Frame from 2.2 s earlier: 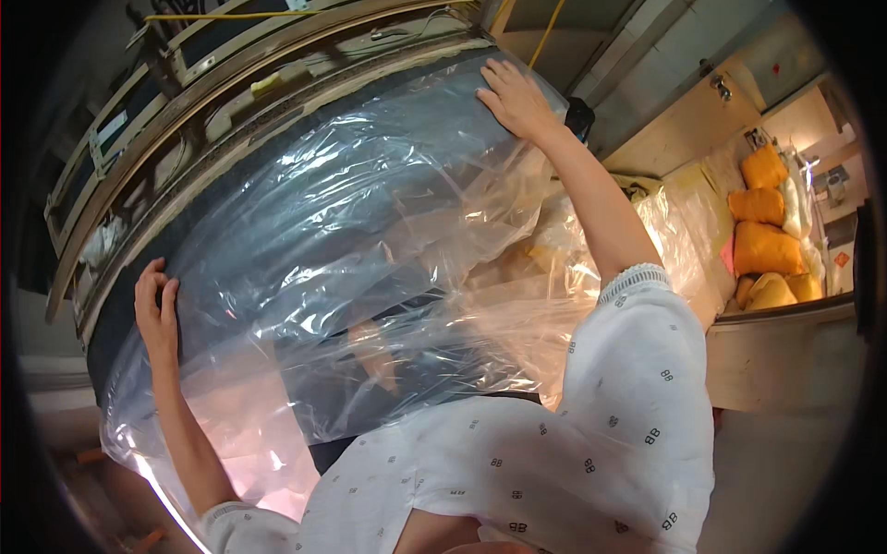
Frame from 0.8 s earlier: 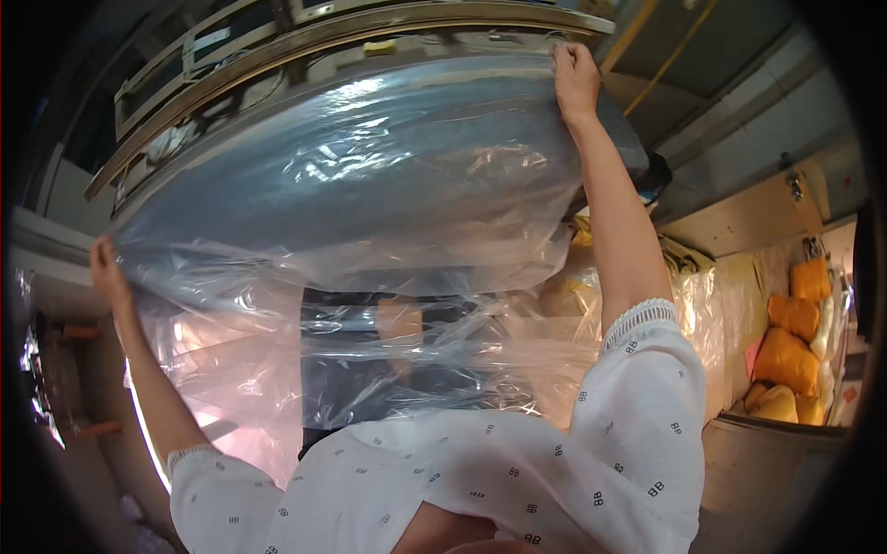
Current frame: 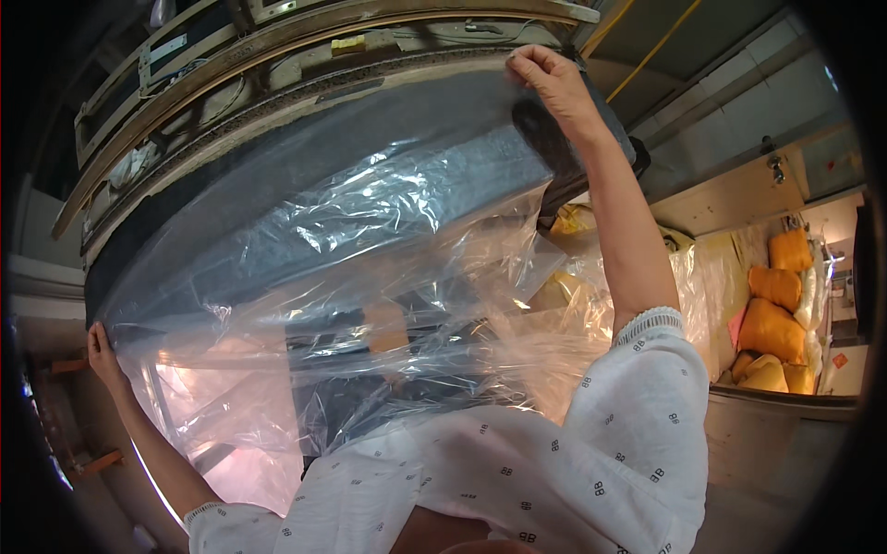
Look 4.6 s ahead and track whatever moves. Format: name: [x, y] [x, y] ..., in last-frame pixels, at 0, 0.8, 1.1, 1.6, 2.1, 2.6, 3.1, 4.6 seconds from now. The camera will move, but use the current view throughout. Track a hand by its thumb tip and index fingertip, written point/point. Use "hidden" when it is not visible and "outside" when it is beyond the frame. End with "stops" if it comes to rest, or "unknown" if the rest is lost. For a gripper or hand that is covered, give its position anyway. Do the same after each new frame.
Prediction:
large clear plastic bag: [346, 256] [314, 253] [319, 247] [319, 247] [324, 262] [297, 225] [258, 288] [410, 348]
left hand: [95, 326]/[98, 323] [107, 211]/[106, 212] [108, 218]/[107, 226] [100, 226]/[100, 227] [183, 206]/[178, 202] [183, 265]/[151, 243] [183, 444]/[170, 432] [390, 312]/[369, 265]
right hand: [516, 58]/[511, 65] [518, 45]/[526, 47] [522, 48]/[545, 50] [532, 43]/[546, 57] [627, 89]/[635, 83] [461, 163]/[441, 129] [309, 171]/[319, 156] [452, 332]/[414, 297]

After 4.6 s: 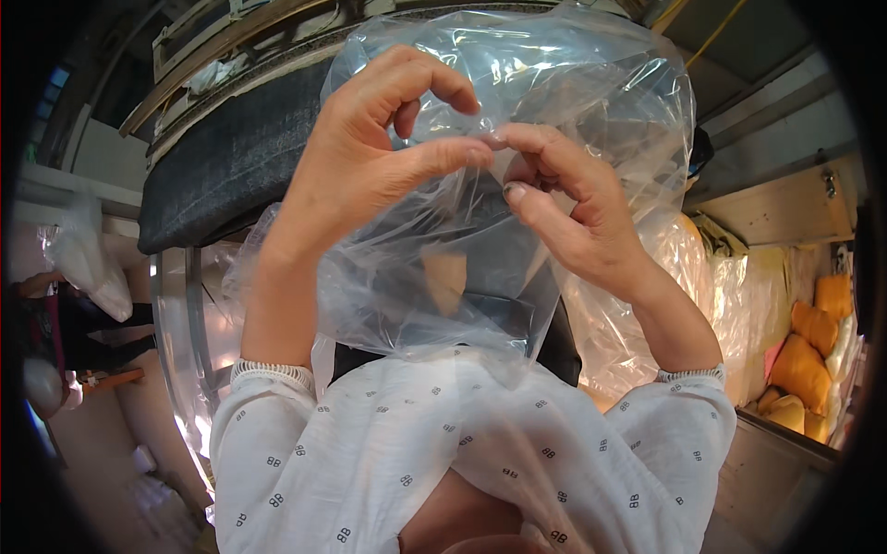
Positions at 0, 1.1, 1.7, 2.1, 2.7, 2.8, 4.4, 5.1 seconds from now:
large clear plastic bag: [485, 194] [355, 239] [360, 187] [392, 265] [586, 238] [588, 200] [461, 159] [364, 188]
left hand: [475, 150]/[464, 107] [375, 99]/[370, 77] [108, 156]/[97, 136] [95, 227]/[94, 230] [192, 109]/[186, 111] [213, 83]/[207, 86] [147, 213]/[138, 214] [144, 173]/[147, 175]
right hand: [524, 193]/[496, 145] [519, 115]/[463, 36] [558, 122]/[569, 108] [610, 371]/[617, 362] [821, 192]/[826, 190] unknown

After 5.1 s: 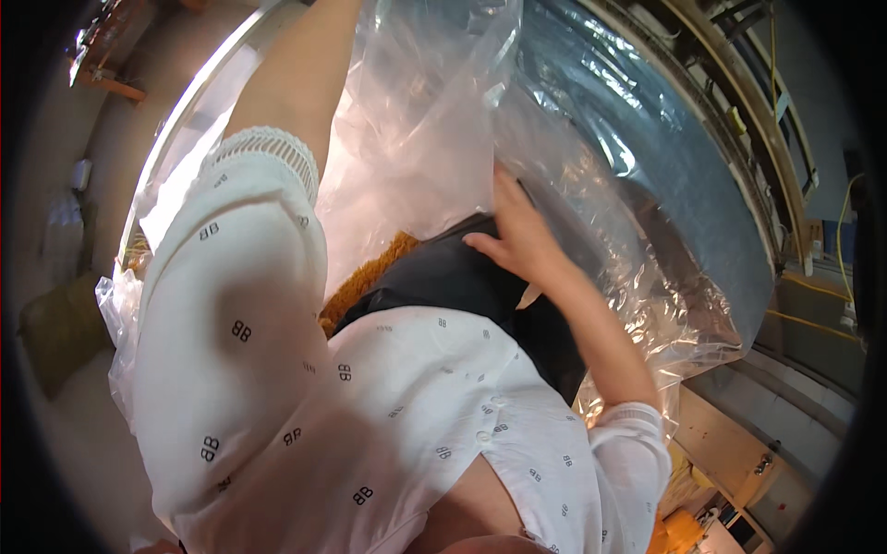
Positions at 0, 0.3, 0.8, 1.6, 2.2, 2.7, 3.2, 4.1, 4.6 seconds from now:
large clear plastic bag: [527, 152] [541, 145] [529, 184] [668, 350] [595, 260] [596, 258] [602, 255] [623, 221] [548, 158]
right hand: [480, 240]/[484, 186] [684, 285]/[675, 263] [637, 310]/[654, 271] [731, 533]/[736, 530] [720, 349]/[743, 343] [740, 311]/[734, 311] [740, 325]/[742, 320] [778, 273]/[778, 268] [770, 271]/[770, 269]

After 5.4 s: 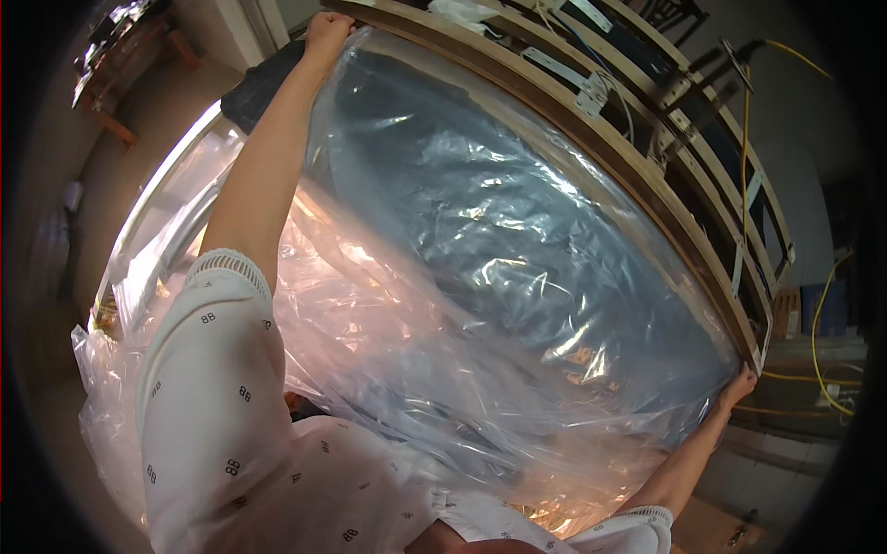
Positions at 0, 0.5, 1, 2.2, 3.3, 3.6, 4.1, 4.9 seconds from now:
large clear plastic bag: [485, 284] [483, 273] [451, 277] [448, 300] [429, 294] [307, 363] [343, 446] [371, 463]
left hand: [353, 20]/[351, 23] [349, 23]/[338, 32] [281, 44]/[286, 60] [208, 92]/[209, 105] [183, 128]/[197, 127] [185, 177]/[186, 149] [221, 307]/[194, 303] [231, 375]/[229, 370]
right hand: [747, 363]/[744, 369] [749, 364]/[743, 363] [726, 397]/[722, 398] [717, 396]/[727, 391] [719, 395]/[728, 393] [709, 311]/[721, 281] [213, 354]/[215, 336] [261, 392]/[262, 389]

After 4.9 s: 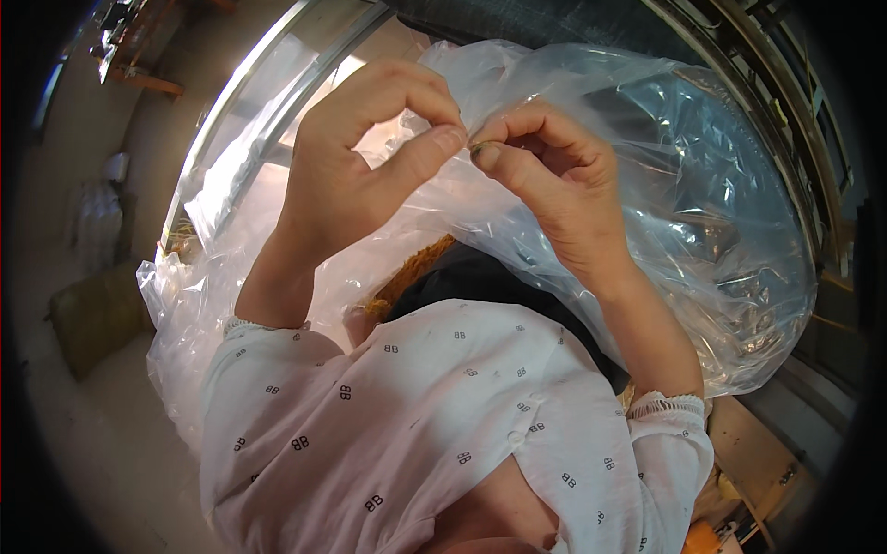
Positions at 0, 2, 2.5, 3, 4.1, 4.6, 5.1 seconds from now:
large clear plastic bag: [638, 215] [663, 280] [608, 275] [707, 238] [550, 147] [797, 342] [706, 213]
right hand: [488, 157]/[487, 155] [696, 337]/[693, 328] [629, 456]/[637, 454] unknown

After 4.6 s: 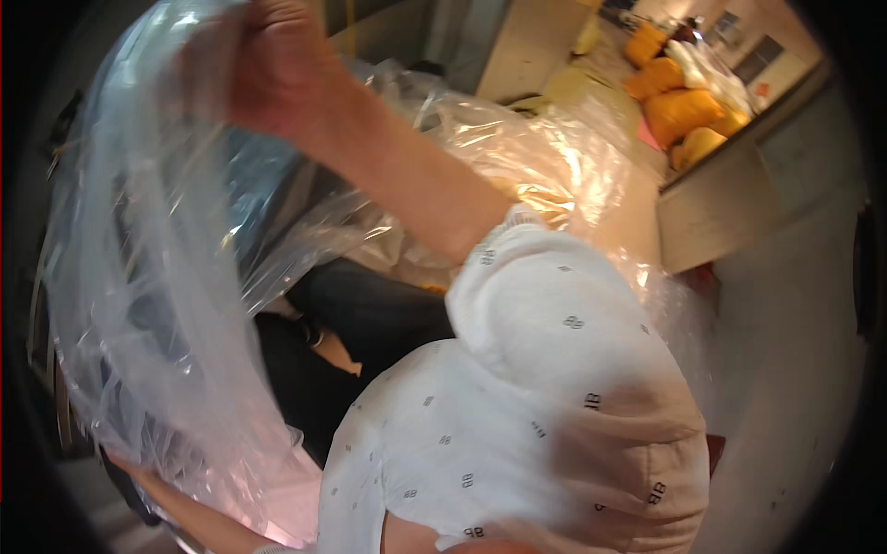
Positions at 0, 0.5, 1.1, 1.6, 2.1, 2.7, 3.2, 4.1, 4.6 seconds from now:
large clear plastic bag: [194, 277] [239, 259] [279, 305] [269, 296] [281, 324] [267, 299] [257, 303] [235, 306] [227, 302]
right hand: [197, 25]/[176, 57] [414, 86]/[408, 84] [400, 159]/[379, 129] [327, 115]/[328, 94] [337, 152]/[335, 155] [331, 82]/[339, 83] [272, 102]/[277, 96] [283, 59]/[284, 59] [275, 62]/[290, 52]

